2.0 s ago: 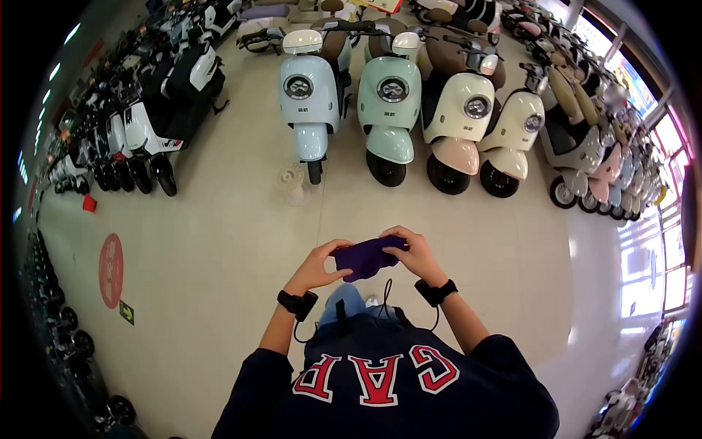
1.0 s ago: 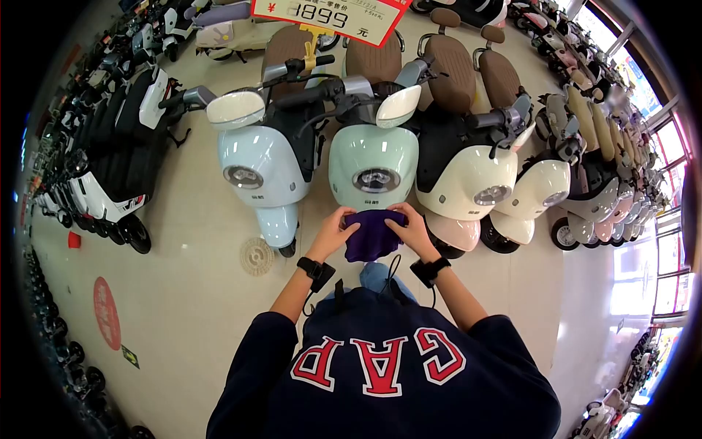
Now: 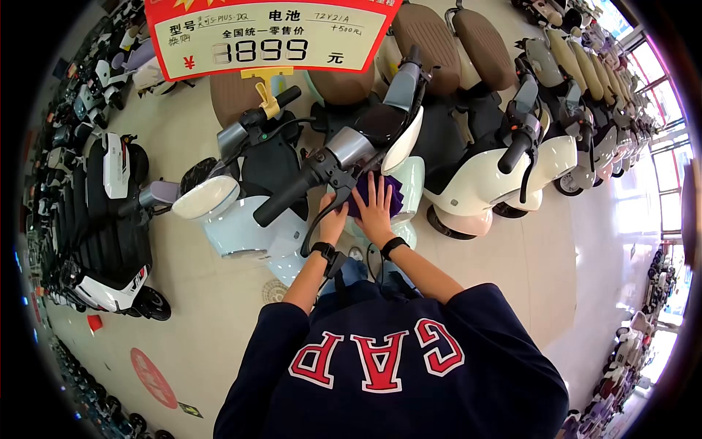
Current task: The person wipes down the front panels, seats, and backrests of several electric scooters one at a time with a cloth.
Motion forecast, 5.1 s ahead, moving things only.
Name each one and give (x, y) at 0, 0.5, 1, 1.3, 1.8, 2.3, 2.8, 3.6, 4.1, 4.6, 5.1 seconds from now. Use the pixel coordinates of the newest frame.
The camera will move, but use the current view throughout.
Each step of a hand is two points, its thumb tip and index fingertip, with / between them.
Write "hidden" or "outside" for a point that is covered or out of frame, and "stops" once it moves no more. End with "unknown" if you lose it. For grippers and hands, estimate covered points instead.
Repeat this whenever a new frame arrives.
purple cloth: (376, 195) (405, 191) (423, 180) (401, 194) (405, 201) (356, 196) (354, 213) (354, 225) (351, 226) (361, 210) (394, 205)
left hand: (346, 203)/(338, 196) (393, 202)/(387, 190) (419, 194)/(413, 183) (391, 220)/(382, 215) (403, 226)/(394, 221) (347, 220)/(343, 221) (345, 235)/(348, 236) (347, 238)/(348, 240) (345, 242)/(342, 243) (349, 224)/(342, 224) (390, 225)/(381, 218)
right hand: (355, 218)/(354, 184) (398, 217)/(394, 186) (420, 205)/(420, 173) (404, 226)/(387, 199) (419, 226)/(395, 211) (365, 224)/(343, 208) (364, 237)/(351, 226) (361, 245)/(350, 232) (357, 249)/(346, 231) (365, 232)/(345, 214) (402, 231)/(383, 205)

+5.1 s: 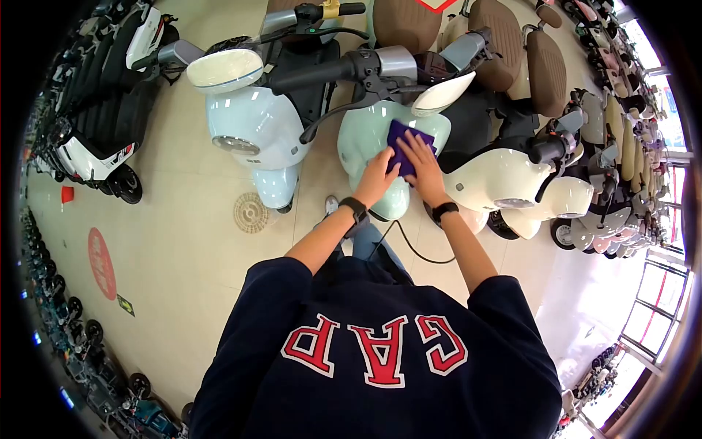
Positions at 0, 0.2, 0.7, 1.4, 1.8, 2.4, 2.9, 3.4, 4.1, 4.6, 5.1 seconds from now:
purple cloth: (410, 147) (414, 140) (359, 180) (226, 125) (207, 120) (257, 106) (235, 123) (217, 123) (220, 127) (219, 127) (206, 133)
left hand: (398, 165)/(392, 154) (398, 156)/(389, 146) (347, 193)/(340, 186) (215, 145)/(211, 143) (197, 139)/(195, 140) (250, 124)/(244, 116) (225, 146)/(221, 143) (212, 150)/(214, 151) (221, 154)/(221, 157) (215, 152)/(214, 153) (197, 148)/(195, 148)
right hand: (407, 178)/(400, 141) (407, 168)/(403, 130) (359, 202)/(342, 177) (227, 152)/(203, 127) (210, 142)/(191, 126) (265, 130)/(245, 102) (241, 151)/(216, 124) (221, 143)/(197, 131) (224, 149)/(201, 138) (217, 152)/(197, 132) (204, 156)/(190, 134)

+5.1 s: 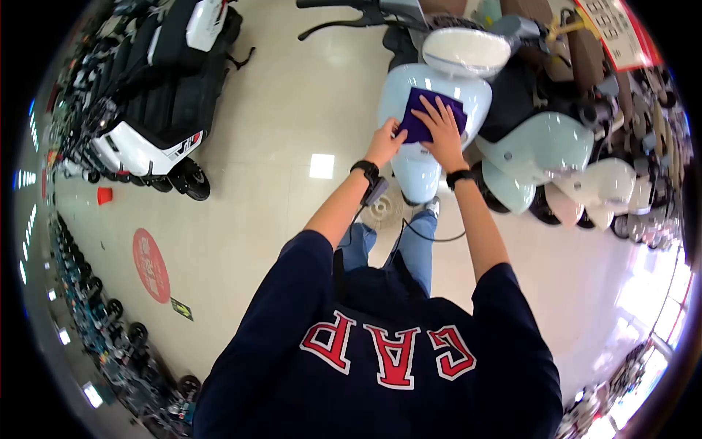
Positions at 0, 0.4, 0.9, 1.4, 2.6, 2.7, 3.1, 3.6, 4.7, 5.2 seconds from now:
purple cloth: (431, 116) (432, 121) (419, 97) (399, 117) outside outside (294, 9) outside outside outside
left hand: (407, 132)/(399, 130) (407, 134)/(401, 134) (393, 109)/(388, 109) (379, 127)/(376, 127) outside (292, 3)/(289, 3) (260, 19)/(262, 10) (316, 4)/outside outside outside
right hand: (423, 143)/(415, 113) (423, 145)/(415, 113) (407, 117)/(400, 82) (390, 119)/(390, 106) (328, 16)/outside (309, 20)/outside (279, 33)/(278, 4) (323, 31)/outside (295, 13)/outside outside

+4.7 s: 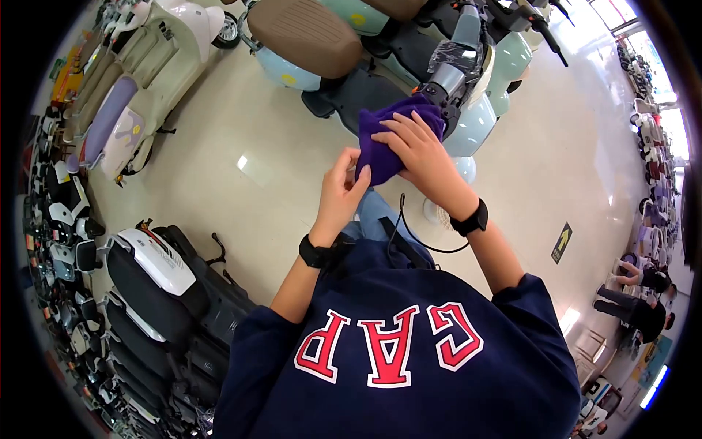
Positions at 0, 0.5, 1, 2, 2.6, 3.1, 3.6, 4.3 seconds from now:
purple cloth: (399, 138) (363, 151) (335, 139) (123, 118) (92, 139) (83, 141) (94, 131) (86, 145)
left hand: (369, 167)/(366, 161) (324, 168)/(324, 165) (308, 139)/(307, 133) (120, 125)/(119, 130) (94, 144)/(90, 148) (84, 141)/(82, 144) (94, 133)/(95, 134) (88, 152)/(84, 155)
right hand: (396, 170)/(378, 137) (353, 163)/(349, 149) (330, 164)/(327, 133) (131, 123)/(118, 118) (97, 138)/(86, 142) (89, 136)/(80, 139) (95, 126)/(91, 130) (86, 149)/(82, 152)

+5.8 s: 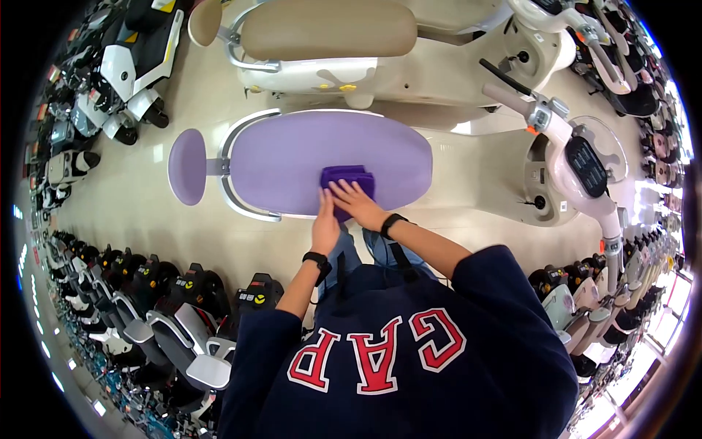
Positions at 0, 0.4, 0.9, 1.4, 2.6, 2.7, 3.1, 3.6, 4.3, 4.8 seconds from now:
purple cloth: (348, 189) (328, 189) (411, 179) (345, 163) (303, 137) (329, 138) (423, 156) (406, 187) (254, 197) (253, 206)
left hand: (330, 218)/(325, 188) (319, 217)/(311, 190) (396, 194)/(400, 169) (319, 183)/(326, 158) (292, 162)/(288, 132) (316, 161)/(316, 130) (407, 171)/(416, 146) (385, 200)/(402, 178) (238, 218)/(239, 194) (247, 225)/(251, 209)
right hand: (349, 210)/(330, 193) (337, 209)/(315, 198) (412, 205)/(398, 179) (339, 193)/(325, 163) (303, 157)/(289, 141) (326, 156)/(316, 141) (422, 178)/(414, 154) (394, 213)/(396, 184) (253, 214)/(240, 197) (256, 222)/(247, 216)

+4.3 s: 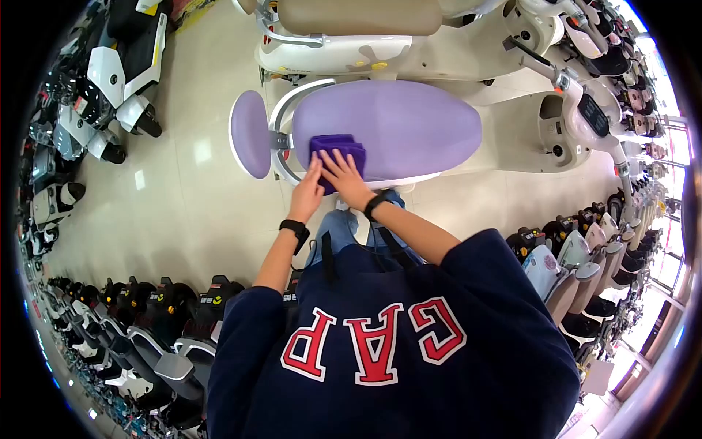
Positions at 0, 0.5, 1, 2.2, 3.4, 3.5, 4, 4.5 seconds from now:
purple cloth: (337, 161) (327, 176) (361, 179) (458, 135) (290, 178) (288, 176) (294, 180) (353, 208)
left hand: (317, 188)/(319, 160) (322, 198)/(321, 181) (365, 198)/(361, 189) (461, 157)/(457, 136) (292, 198)/(286, 188) (289, 198)/(282, 187) (303, 203)/(292, 188) (341, 209)/(342, 200)
right hand: (335, 182)/(319, 164) (334, 193)/(320, 188) (374, 191)/(361, 190) (471, 148)/(456, 135) (299, 185)/(279, 179) (296, 184)/(277, 178) (302, 193)/(282, 191) (355, 204)/(335, 203)

